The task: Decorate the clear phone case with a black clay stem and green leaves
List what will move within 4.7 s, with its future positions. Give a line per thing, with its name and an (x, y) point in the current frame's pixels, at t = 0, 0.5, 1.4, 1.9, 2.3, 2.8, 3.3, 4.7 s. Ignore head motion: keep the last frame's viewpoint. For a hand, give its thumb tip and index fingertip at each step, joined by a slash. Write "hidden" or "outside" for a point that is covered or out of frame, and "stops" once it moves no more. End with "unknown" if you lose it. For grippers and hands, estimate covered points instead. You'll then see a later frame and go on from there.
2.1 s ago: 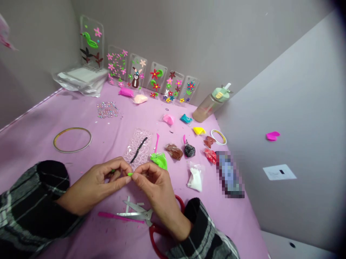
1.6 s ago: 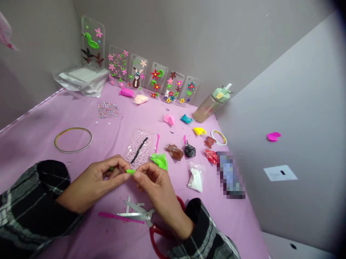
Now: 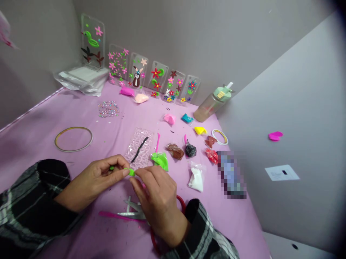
left hand: (129, 168)/(123, 176) (129, 169)/(122, 177) (132, 168)/(127, 175) (133, 171)/(126, 179) (134, 169)/(125, 178) (132, 168)/(130, 172) (132, 172)/(132, 174) (130, 177)/(136, 172)
right hand: (132, 176)/(130, 178) (135, 176)/(132, 180) (137, 174)/(133, 180) (127, 175)/(131, 182) (125, 173)/(133, 181) (127, 174)/(135, 179) stops

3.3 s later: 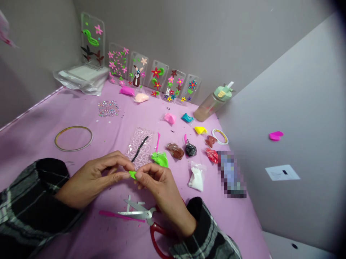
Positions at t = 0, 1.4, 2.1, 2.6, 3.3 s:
left hand: (132, 172)/(133, 174) (130, 176)/(136, 172) (130, 173)/(131, 167) (132, 169)/(130, 167) (132, 171)/(132, 172)

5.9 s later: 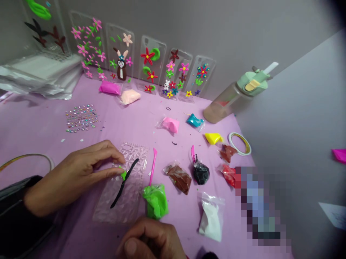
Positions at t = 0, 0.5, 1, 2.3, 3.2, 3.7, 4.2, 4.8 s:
bag of green clay: (156, 201) (156, 201) (156, 201) (142, 225) (134, 258) outside (147, 231) outside

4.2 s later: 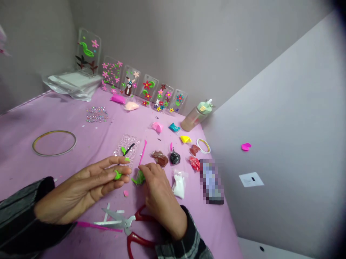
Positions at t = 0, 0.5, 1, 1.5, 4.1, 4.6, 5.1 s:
bag of green clay: (140, 177) (148, 166) stops
small piece of green clay: (117, 175) (121, 180) (127, 176) (134, 172) hidden hidden (128, 182)
left hand: (120, 175)/(124, 163) (125, 176)/(131, 165) (125, 176)/(131, 176) (121, 175)/(129, 174) (112, 152)/(151, 170) (139, 193)/(143, 197) (131, 179)/(134, 176)
right hand: (150, 184)/(135, 171) (123, 181)/(124, 167) (141, 170)/(136, 174) (139, 176)/(129, 178) (61, 233)/(108, 158) (122, 177)/(138, 149) (136, 177)/(133, 168)

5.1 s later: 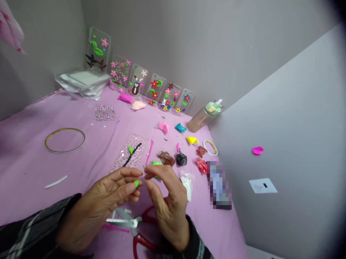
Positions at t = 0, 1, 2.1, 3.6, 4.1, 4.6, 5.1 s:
small piece of green clay: (137, 183) (136, 184) (136, 182) (134, 183) stops
left hand: (141, 181)/(142, 177) (138, 180)/(135, 186) (139, 183)/(133, 187) (130, 184)/(136, 182) (132, 186)/(138, 181) (132, 184)/(138, 183) (131, 185)/(135, 183)
right hand: (145, 179)/(142, 169) (133, 184)/(129, 179) (132, 184)/(132, 183) (133, 181)/(129, 187) (134, 182)/(131, 189) (133, 183)/(130, 189) (135, 180)/(133, 188)

